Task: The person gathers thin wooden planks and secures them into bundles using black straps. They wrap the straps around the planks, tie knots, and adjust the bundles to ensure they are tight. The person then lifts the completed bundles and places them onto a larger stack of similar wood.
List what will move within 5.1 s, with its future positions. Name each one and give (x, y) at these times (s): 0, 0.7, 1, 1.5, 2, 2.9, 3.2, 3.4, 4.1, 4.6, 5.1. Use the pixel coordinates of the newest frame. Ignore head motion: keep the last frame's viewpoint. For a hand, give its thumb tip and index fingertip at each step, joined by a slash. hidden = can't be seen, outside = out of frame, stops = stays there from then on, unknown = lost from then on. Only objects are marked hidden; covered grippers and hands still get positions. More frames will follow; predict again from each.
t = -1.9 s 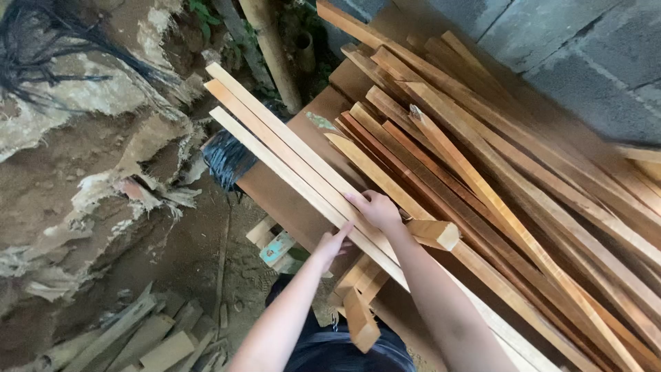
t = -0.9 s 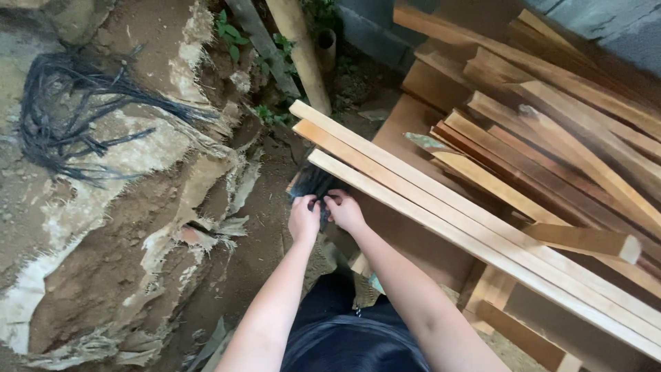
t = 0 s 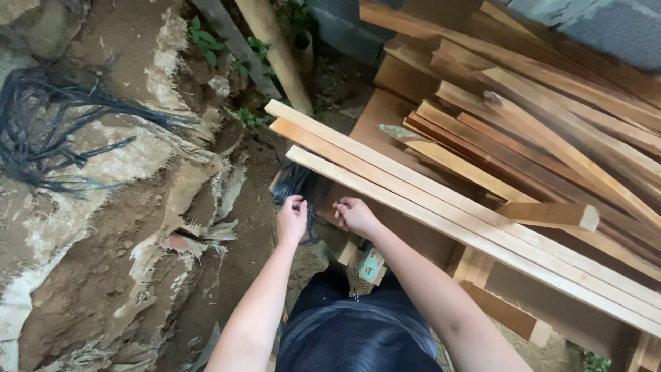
black strap: (313, 214) (324, 216) (333, 210) (344, 208) (345, 207) (316, 198) (349, 206) (355, 209) (360, 232) (383, 299) (409, 288)
left hand: (305, 204)/(302, 200) (324, 205)/(326, 205) (334, 228)/(336, 226) (339, 225)/(332, 213) (351, 212)/(364, 226) (313, 200)/(326, 199) (315, 211)/(320, 208) (346, 234)/(345, 222) (369, 230)/(375, 231) (339, 272)/(352, 281) (355, 284)/(313, 304)
right hand: (340, 204)/(337, 203) (332, 241)/(326, 236) (340, 198)/(351, 195) (351, 226)/(344, 227) (369, 206)/(358, 203) (326, 257)/(331, 242) (351, 221)/(340, 221) (352, 211)/(341, 211) (373, 277)/(375, 274) (447, 315)/(443, 322) (421, 287)/(423, 290)

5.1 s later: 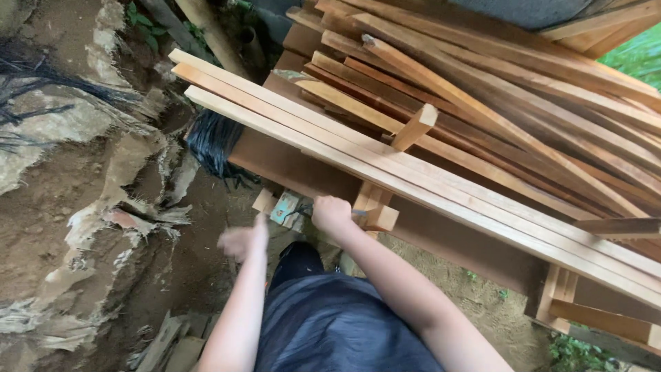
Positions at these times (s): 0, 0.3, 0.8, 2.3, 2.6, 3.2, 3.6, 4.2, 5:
black strap: (308, 210) (307, 186) (310, 182) (338, 183) (361, 124) (373, 100) (362, 116) (351, 131) (350, 137)
left hand: (260, 211)/(223, 233) (311, 189)/(310, 181) (298, 189)/(307, 188) (339, 189)/(345, 199) (350, 191)/(350, 198) (337, 156)/(338, 156) (365, 125)/(361, 124) (362, 122)/(360, 131) (356, 122)/(355, 120)
right hand: (318, 208)/(322, 213) (310, 182)/(310, 190) (349, 132)/(352, 132) (347, 129)/(350, 143) (359, 126)/(363, 134) (372, 112)/(376, 98) (366, 123)/(370, 91) (362, 139)/(356, 132) (352, 131)/(351, 132)

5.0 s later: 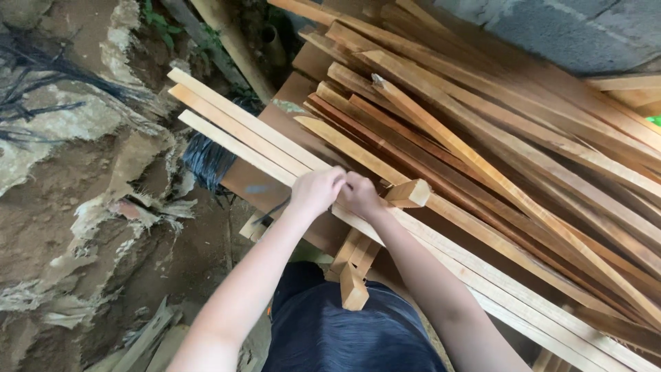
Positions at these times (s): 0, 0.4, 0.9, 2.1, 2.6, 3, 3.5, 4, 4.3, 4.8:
black strap: (336, 193) (335, 197) (338, 186) (352, 179) (346, 176) (343, 174) (343, 182) (342, 184) (343, 185) (346, 174)
left hand: (341, 183)/(341, 177) (361, 153)/(363, 149) (327, 190)/(331, 197) (347, 176)/(346, 181) (344, 181)/(343, 180) (347, 180)/(344, 182) (350, 184)/(348, 186) (346, 180)/(342, 184) stops
right hand: (339, 184)/(339, 184) (340, 187)/(341, 194) (340, 184)/(344, 197) (354, 167)/(350, 173) (345, 177)/(357, 178) (351, 182)/(345, 172) (353, 189)/(351, 192) (351, 188)/(346, 170) (357, 186)/(345, 173) (358, 173)/(355, 174)

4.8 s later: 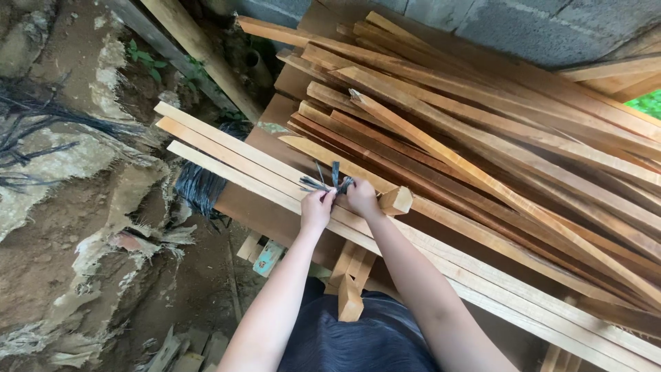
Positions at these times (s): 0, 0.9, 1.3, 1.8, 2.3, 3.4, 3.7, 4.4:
bundle of pale wooden planks: (386, 238) (380, 257) (382, 255) (379, 254) (381, 255) (381, 261) (381, 272) (382, 259)
black strap: (338, 189) (333, 212) (336, 210) (335, 206) (331, 199) (333, 210) (333, 219) (339, 220)
left hand: (336, 192)/(333, 199) (326, 210)/(328, 214) (328, 209)/(328, 217) (326, 204)/(327, 215) (335, 201)/(338, 209) (326, 210)/(333, 222) (334, 235)/(335, 243) (334, 245)/(332, 248)
right hand: (350, 186)/(348, 187) (358, 175)/(349, 178) (341, 178)/(346, 174) (353, 150)/(347, 151) (342, 163)/(352, 158) (362, 169)/(351, 186) (342, 165)/(341, 186) (336, 199)/(341, 198)

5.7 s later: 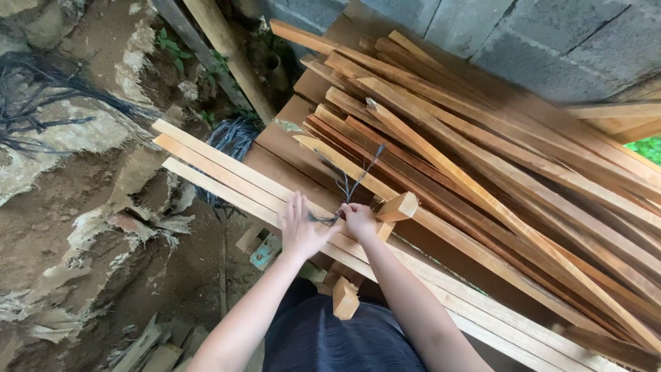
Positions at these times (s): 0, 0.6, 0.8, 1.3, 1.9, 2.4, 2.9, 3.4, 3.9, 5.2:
black strap: (338, 215) (335, 208) (336, 210) (331, 213) (327, 210) (333, 208) (331, 193) (333, 208) (326, 211) (332, 212)
left hand: (341, 225)/(306, 195) (337, 214)/(332, 215) (335, 215)/(334, 215) (329, 224)/(321, 225) (312, 214)/(293, 195) (334, 213)/(331, 209) (335, 202)/(334, 200) (320, 214)/(323, 215) (338, 192)/(337, 197) (334, 211)/(332, 215)
right hand: (342, 206)/(340, 211) (341, 202)/(338, 210) (342, 201)/(337, 206) (333, 219)/(333, 211) (341, 198)/(339, 203) (354, 177)/(346, 185) (354, 184)/(347, 177) (355, 188)/(346, 194) (327, 216)/(323, 215) (340, 218)/(333, 206)

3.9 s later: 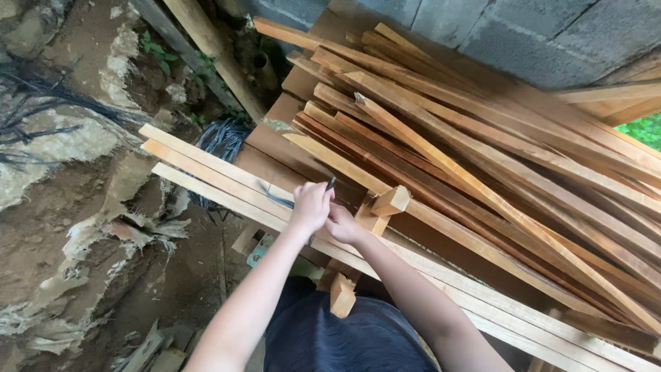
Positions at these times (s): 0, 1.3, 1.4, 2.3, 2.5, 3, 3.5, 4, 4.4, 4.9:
black strap: (320, 212) (326, 213) (327, 213) (338, 212) (334, 215) stops
left hand: (331, 193)/(331, 198) (328, 211)/(326, 216) (330, 212)/(328, 217) (332, 219)/(330, 231) (326, 232)/(326, 242) (333, 230)/(334, 248) (324, 220)/(323, 227) (325, 228)/(328, 234) (331, 228)/(331, 234) (327, 219)/(324, 226)
right hand: (321, 217)/(317, 216) (334, 218)/(327, 207) (334, 214)/(327, 206) (341, 199)/(337, 203) (344, 194)/(340, 202) (340, 199)/(336, 206) (345, 196)/(338, 203) (339, 202)/(333, 208) (329, 214)/(332, 219) (343, 203)/(337, 206)

